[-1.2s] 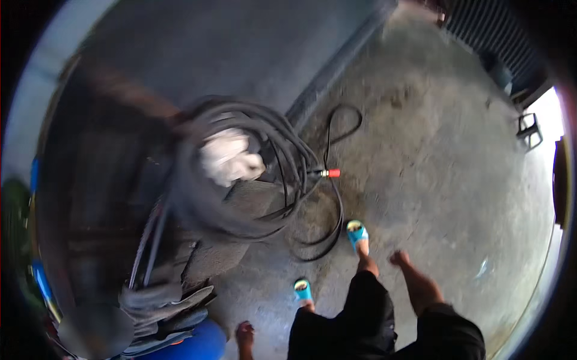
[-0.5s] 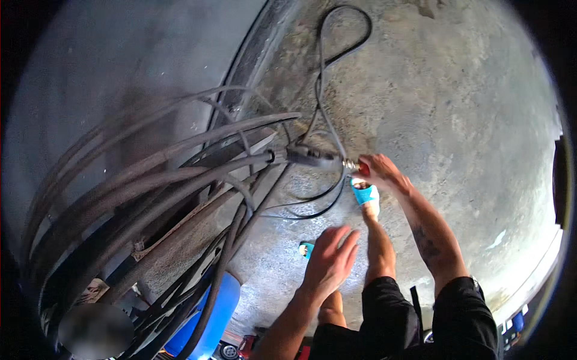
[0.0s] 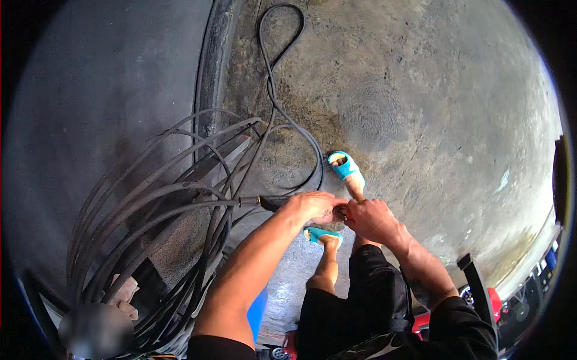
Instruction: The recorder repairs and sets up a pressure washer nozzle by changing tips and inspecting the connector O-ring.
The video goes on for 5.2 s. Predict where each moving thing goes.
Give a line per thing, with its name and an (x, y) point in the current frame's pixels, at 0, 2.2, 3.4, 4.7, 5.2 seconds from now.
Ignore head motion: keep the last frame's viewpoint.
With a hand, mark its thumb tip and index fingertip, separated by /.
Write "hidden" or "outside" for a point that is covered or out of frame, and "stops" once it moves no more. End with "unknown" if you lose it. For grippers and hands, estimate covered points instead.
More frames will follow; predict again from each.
orange spray nozzle with brass fitting: (343, 212) (348, 251) hidden (243, 351) outside
black spray gun on black hose: (287, 205) (236, 188) hidden hidden hidden
left hand: (339, 219)/(342, 208) (305, 279)/(301, 271) (321, 344)/(322, 341) (287, 346)/(286, 345) (274, 356)/(274, 355)
right hand: (349, 217)/(356, 212) (319, 273)/(331, 265) (274, 328)/(272, 326) (243, 350)/(241, 349) (229, 359)/(228, 357)

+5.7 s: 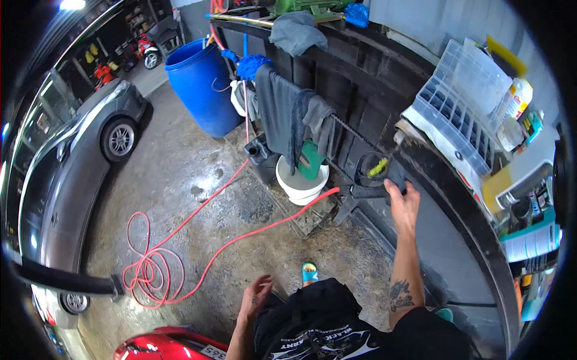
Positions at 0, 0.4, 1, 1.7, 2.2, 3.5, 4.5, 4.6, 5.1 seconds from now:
orange spray nozzle with brass fitting: (372, 229) (348, 228) (304, 224) (266, 244) (255, 254) (246, 248) stops
black spray gun on red hose: (389, 180) (308, 212) (221, 203) (256, 244) (244, 244) (246, 241) (250, 244) stops
red pressure hose: (155, 270) (135, 234) (141, 212) (157, 217) (157, 215) (154, 219) (150, 222) (149, 225) (146, 227)
left hand: (267, 285)/(265, 278) (281, 205)/(274, 177) (221, 215)/(230, 206) (248, 269)/(258, 253) (232, 266)/(246, 254) (243, 261)/(253, 247) (248, 263)/(257, 254) stops
right hand: (386, 183)/(391, 181) (293, 225)/(311, 213) (297, 233)/(301, 215) (264, 252)/(258, 233) (255, 262)/(251, 244) (253, 257)/(249, 246) (248, 252)/(248, 247) (247, 255)/(249, 251) (245, 253)/(253, 246)

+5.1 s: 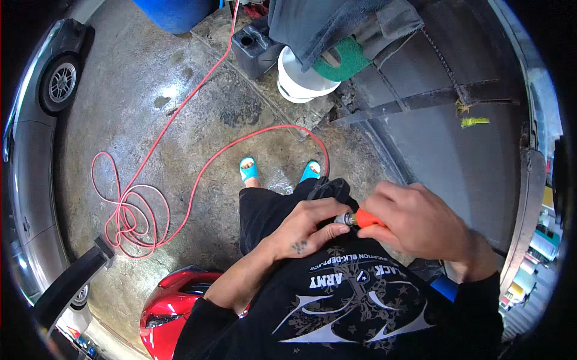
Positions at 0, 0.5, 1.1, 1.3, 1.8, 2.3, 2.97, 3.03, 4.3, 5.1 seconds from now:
orange spray nozzle with brass fitting: (368, 219) (392, 223) (351, 226) (339, 223) (357, 222) (372, 204) outside outside (157, 41) (123, 61)
black spray gun on red hose: (333, 198) (323, 203) (321, 203) (323, 201) (329, 198) (334, 188) (273, 44) (248, 24) (173, 61) (146, 76)
red pressure hose: (133, 214) (140, 209) (146, 204) (144, 203) (136, 211) (130, 209) (70, 223) (62, 228) (99, 188) (89, 191)
left hand: (349, 230)/(350, 211) (326, 248)/(330, 226) (323, 247)/(326, 224) (327, 243)/(332, 221) (342, 235)/(343, 216) (352, 222)/(353, 197) (284, 134)/(246, 58) (244, 113)/(229, 75) (196, 60)/(188, 58) (166, 85)/(158, 86)
right hand: (369, 229)/(379, 215) (402, 245)/(402, 209) (371, 238)/(363, 218) (356, 244)/(357, 234) (371, 229)/(374, 216) (378, 221)/(371, 192) (264, 103)/(263, 75) (224, 104)/(227, 78) unknown

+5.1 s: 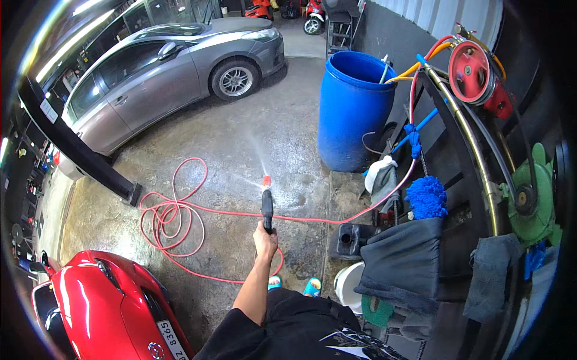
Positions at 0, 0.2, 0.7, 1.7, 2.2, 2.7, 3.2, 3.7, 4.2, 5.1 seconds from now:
orange spray nozzle with brass fitting: (267, 181) (270, 179) (309, 170) (312, 252) (301, 295) (308, 279) (288, 293) (286, 300) (280, 303) (302, 307)
black spray gun on red hose: (268, 210) (272, 207) (298, 219) (276, 263) (272, 286) (268, 298) (263, 296) (264, 296) (264, 296) (281, 292)
red pressure hose: (174, 219) (173, 215) (163, 219) (176, 209) (177, 217) (183, 223) (188, 221) (195, 218) (199, 216) (206, 217)
left hand: (271, 230)/(267, 226) (274, 226)/(271, 221) (289, 244)/(288, 229) (290, 283)/(295, 252) (296, 307)/(298, 298) (274, 324)/(278, 314) (263, 326)/(268, 313) (258, 329)/(267, 313) (253, 327)/(265, 316) (280, 323)/(287, 313)

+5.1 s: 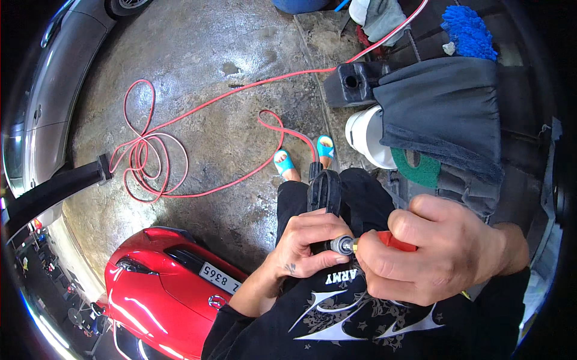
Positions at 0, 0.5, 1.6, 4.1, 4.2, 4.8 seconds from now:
orange spray nozzle with brass fitting: (389, 242) (376, 236) (385, 217) (323, 50) (322, 51) (284, 28)
black spray gun on red hose: (326, 207) (323, 201) (323, 200) (341, 98) (341, 98) (337, 71)
red pressure hose: (149, 157) (142, 165) (136, 175) (129, 171) (128, 171) (114, 183)
left hand: (349, 260)/(351, 238) (352, 247)/(354, 226) (361, 240)/(363, 220) (295, 111)/(293, 103) (296, 112)/(294, 104) (329, 145)/(317, 129)
right hand: (386, 263)/(383, 260) (391, 252)/(399, 238) (399, 233)/(392, 221) (329, 109)/(331, 113) (329, 110)/(332, 113) (333, 79)/(330, 88)

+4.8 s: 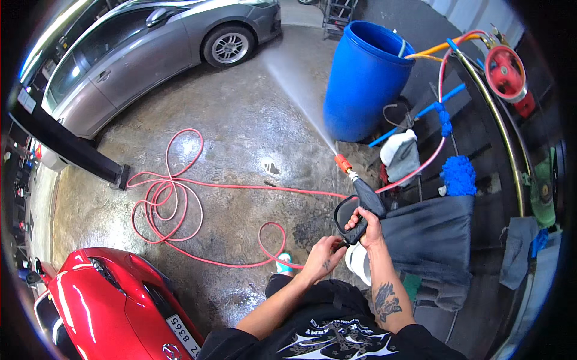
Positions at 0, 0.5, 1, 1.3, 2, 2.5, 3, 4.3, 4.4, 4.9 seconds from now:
orange spray nozzle with brass fitting: (343, 163) (256, 139) (230, 82) (220, 60) (239, 27) (263, 10) (266, 8) (271, 17) (278, 20) (303, 51)
black spray gun on red hose: (365, 202) (265, 179) (229, 112) (216, 83) (235, 36) (261, 10) (267, 11) (269, 23) (273, 26) (288, 49)
red pressure hose: (167, 200) (169, 175) (196, 118) (218, 97) (217, 45) (248, 23) (274, 8) (238, 17) (234, 19) (350, 119)
left hand: (345, 251)/(340, 239) (255, 190)/(266, 185) (232, 120)/(228, 120) (224, 89)/(218, 89) (240, 39)/(235, 40) (266, 13)/(260, 11) (273, 13)/(270, 13) (267, 26)/(267, 25) (269, 28)/(269, 26) (277, 48)/(280, 49)
right hand: (361, 208)/(357, 213) (257, 199)/(255, 187) (330, 132)/(334, 131) (330, 89)/(333, 91) (323, 39)/(325, 40) (391, 43)/(393, 45) (411, 62)/(411, 61) (327, 27)/(329, 28) (324, 33)/(328, 33) (316, 73)/(326, 80)

